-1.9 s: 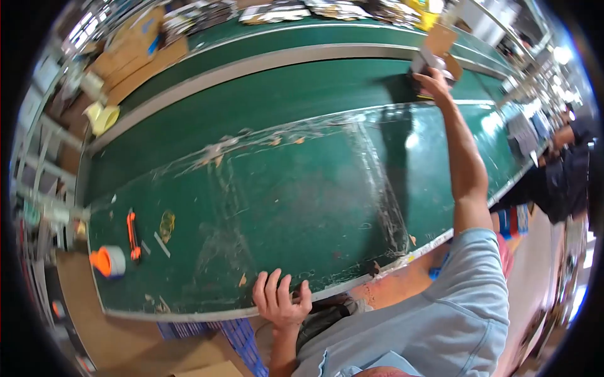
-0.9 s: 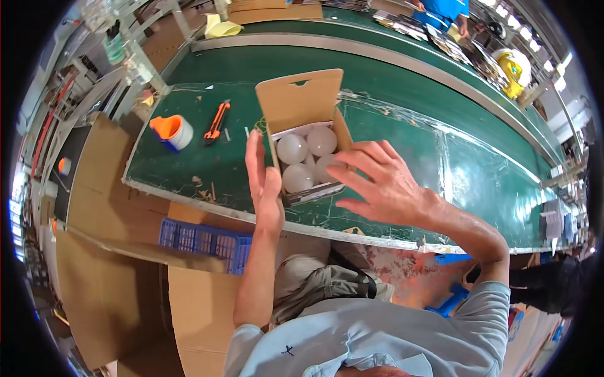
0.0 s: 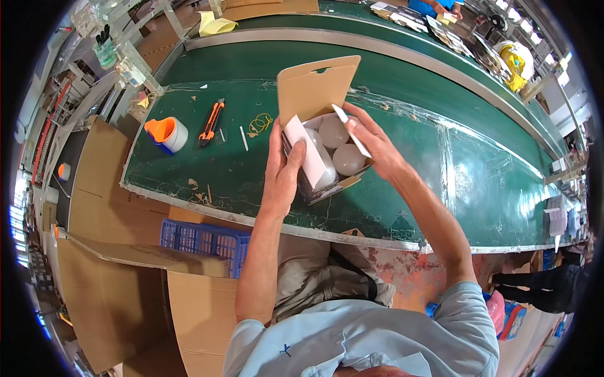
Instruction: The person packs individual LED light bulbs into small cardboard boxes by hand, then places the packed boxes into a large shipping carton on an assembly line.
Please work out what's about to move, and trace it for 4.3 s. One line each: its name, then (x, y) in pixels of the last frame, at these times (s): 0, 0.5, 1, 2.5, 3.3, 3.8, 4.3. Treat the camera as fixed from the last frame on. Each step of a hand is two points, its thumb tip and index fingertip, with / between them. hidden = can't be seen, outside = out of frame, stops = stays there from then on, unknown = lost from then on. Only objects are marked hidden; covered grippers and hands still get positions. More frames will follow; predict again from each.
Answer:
left hand: (301, 140)/(284, 115) (301, 143)/(289, 116) (283, 152)/(299, 131) (313, 193)/(305, 169) (332, 182)/(328, 147) stops
right hand: (348, 120)/(339, 106) (333, 141)/(339, 106) (364, 141)/(338, 134) (343, 193)/(324, 169) (343, 186)/(344, 178) (340, 177)/(341, 170) (341, 175)/(340, 162)

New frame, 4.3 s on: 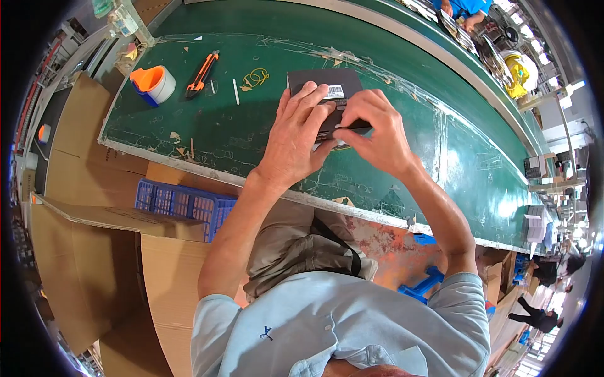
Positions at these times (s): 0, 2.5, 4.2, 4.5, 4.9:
left hand: (330, 141)/(334, 105) (166, 318)/(150, 296) (472, 128)/(547, 122) (458, 132)/(541, 105) (496, 201)/(513, 175)
right hand: (343, 136)/(344, 122) (301, 150)/(307, 147) (417, 123)/(428, 129) stops

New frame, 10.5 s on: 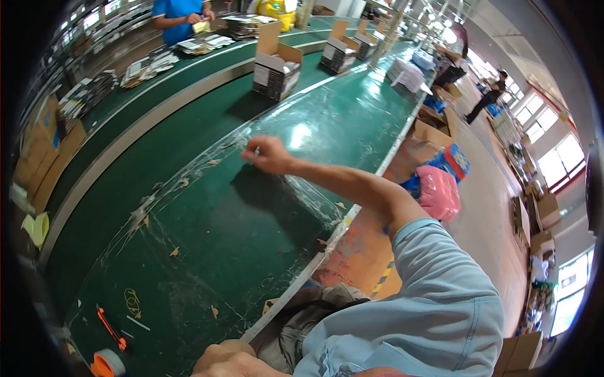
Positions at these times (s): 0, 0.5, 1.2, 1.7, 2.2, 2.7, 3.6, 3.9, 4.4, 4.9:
small black light bulb box: (277, 76) (260, 80) (162, 324) (186, 304) (173, 311) (184, 341) (193, 358) (190, 360) (192, 371) (190, 369)
left hand: outside outside (143, 260)/(132, 236) (143, 277)/(134, 250) (163, 273)/(125, 261) (166, 279)/(150, 266) (204, 304)/(158, 303) (202, 301)/(174, 294) stops
right hand: (243, 154)/(249, 150) (258, 80)/(266, 73) (232, 235)/(207, 212) (183, 205)/(173, 209) (173, 256)/(159, 221) (203, 254)/(174, 247) (216, 282)/(171, 276) (216, 292)/(189, 287) (207, 293)/(201, 291) (205, 307)/(196, 308)

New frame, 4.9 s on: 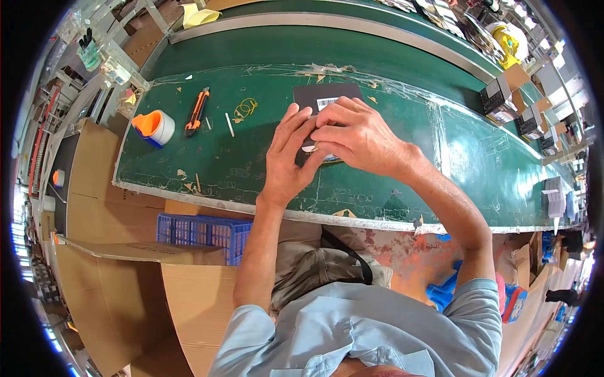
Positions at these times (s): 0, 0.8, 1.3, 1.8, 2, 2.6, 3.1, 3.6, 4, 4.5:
left hand: (326, 148)/(316, 119) (328, 147)/(316, 118) (328, 139)/(316, 115) (323, 152)/(321, 128) stops
right hand: (327, 148)/(323, 139) (356, 159)/(343, 106) (355, 141)/(339, 107) (359, 154)/(340, 129) (359, 154)/(340, 128) (343, 157)/(349, 149) (340, 150)/(346, 145) (340, 157)/(339, 152) (339, 156)/(340, 149) (347, 138)/(352, 123)

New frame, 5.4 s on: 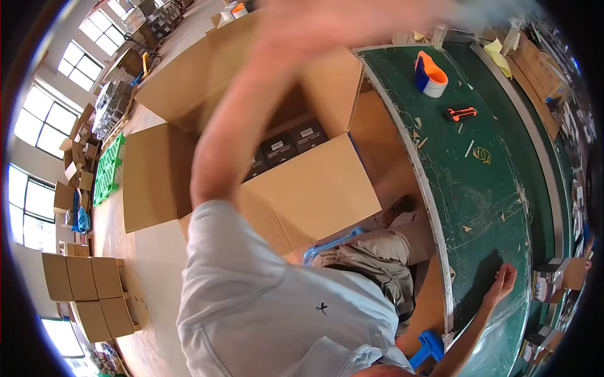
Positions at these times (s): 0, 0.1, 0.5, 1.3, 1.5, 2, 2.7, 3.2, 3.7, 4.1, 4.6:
small black light bulb box: (491, 11) (278, 11) (281, 92) (298, 112) hidden hidden hidden hidden hidden hidden hidden
small black light bulb box: (551, 282) (551, 282) (551, 282) (551, 282) (551, 282) (551, 282) (529, 236) (506, 234) (506, 237) stops
right hand: (506, 265)/(504, 266) (505, 264)/(504, 265) (502, 262)/(501, 265) (500, 263)/(499, 266) (500, 258)/(501, 259) (545, 267)/(552, 267) (529, 249)/(534, 247) (492, 263)/(498, 258) (538, 245)/(534, 233) (525, 239)/(535, 233) (524, 262)/(528, 242)

